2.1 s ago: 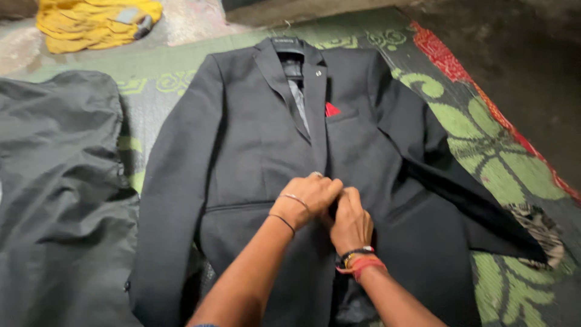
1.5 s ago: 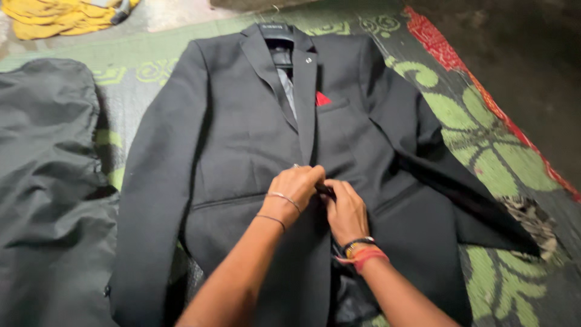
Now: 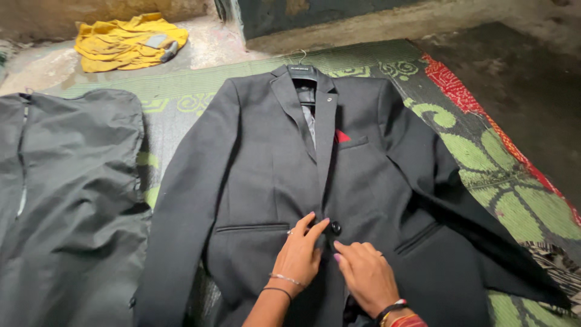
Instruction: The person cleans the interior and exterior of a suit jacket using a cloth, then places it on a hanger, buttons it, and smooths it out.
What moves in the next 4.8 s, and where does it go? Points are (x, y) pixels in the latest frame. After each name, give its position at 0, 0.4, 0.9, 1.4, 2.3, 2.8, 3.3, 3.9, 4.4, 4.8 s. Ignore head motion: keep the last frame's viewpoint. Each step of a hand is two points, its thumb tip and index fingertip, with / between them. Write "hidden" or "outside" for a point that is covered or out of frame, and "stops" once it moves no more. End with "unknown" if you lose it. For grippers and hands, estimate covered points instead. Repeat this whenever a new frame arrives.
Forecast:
black suit jacket: (327, 213) (327, 211) (330, 201) (329, 198) (328, 203) (328, 202) (326, 200) (329, 205) (331, 207) (326, 211)
left hand: (316, 250)/(325, 220) (241, 242)/(221, 235) (219, 241)/(218, 257) (255, 258)/(270, 259) (226, 268)/(236, 265) (259, 271)/(248, 258) (224, 262)/(223, 262) (221, 283)/(215, 288) (223, 264)/(195, 261) (343, 267)/(326, 262)
right hand: (337, 258)/(337, 248) (438, 244)/(440, 227) (469, 227)/(450, 238) (437, 251)/(424, 255) (443, 273)/(434, 272) (429, 246)/(414, 246) (432, 252)/(416, 253) (449, 271)/(433, 274) (453, 241)/(433, 248) (496, 269)/(503, 282)

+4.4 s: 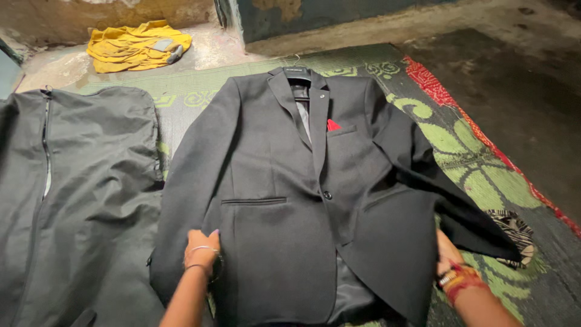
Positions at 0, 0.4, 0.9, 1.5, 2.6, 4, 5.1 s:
black suit jacket: (320, 184) (315, 189) (322, 191) (309, 196) (307, 194) (316, 193) (325, 197)
left hand: (222, 233)/(197, 231) (329, 232)/(315, 230) (359, 242)/(346, 236) (377, 225)/(374, 206) (394, 231)/(385, 224) (230, 216)/(229, 184) (193, 287)/(184, 271)
right hand: (427, 215)/(411, 224) (464, 239)/(471, 251) (497, 265)/(504, 254) (435, 215)/(447, 198) (424, 268)/(427, 252) (255, 224)/(254, 207) (253, 266)/(268, 260)

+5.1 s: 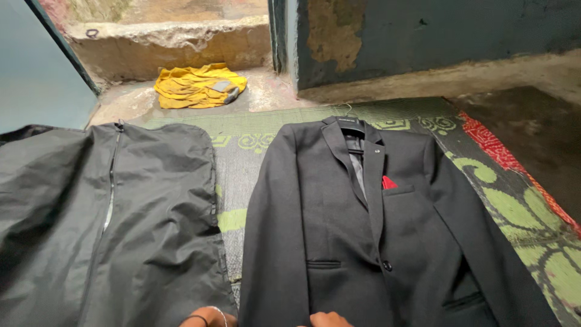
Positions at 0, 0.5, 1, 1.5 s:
black suit jacket: (377, 251) (375, 256) (365, 255) (355, 219)
left hand: outside/(223, 319) (300, 266)/(294, 245) (347, 239)/(339, 214) (338, 188)/(336, 173)
right hand: (297, 323)/(312, 316) (420, 274)/(431, 248) (374, 251)/(376, 226) (357, 190)/(360, 176)

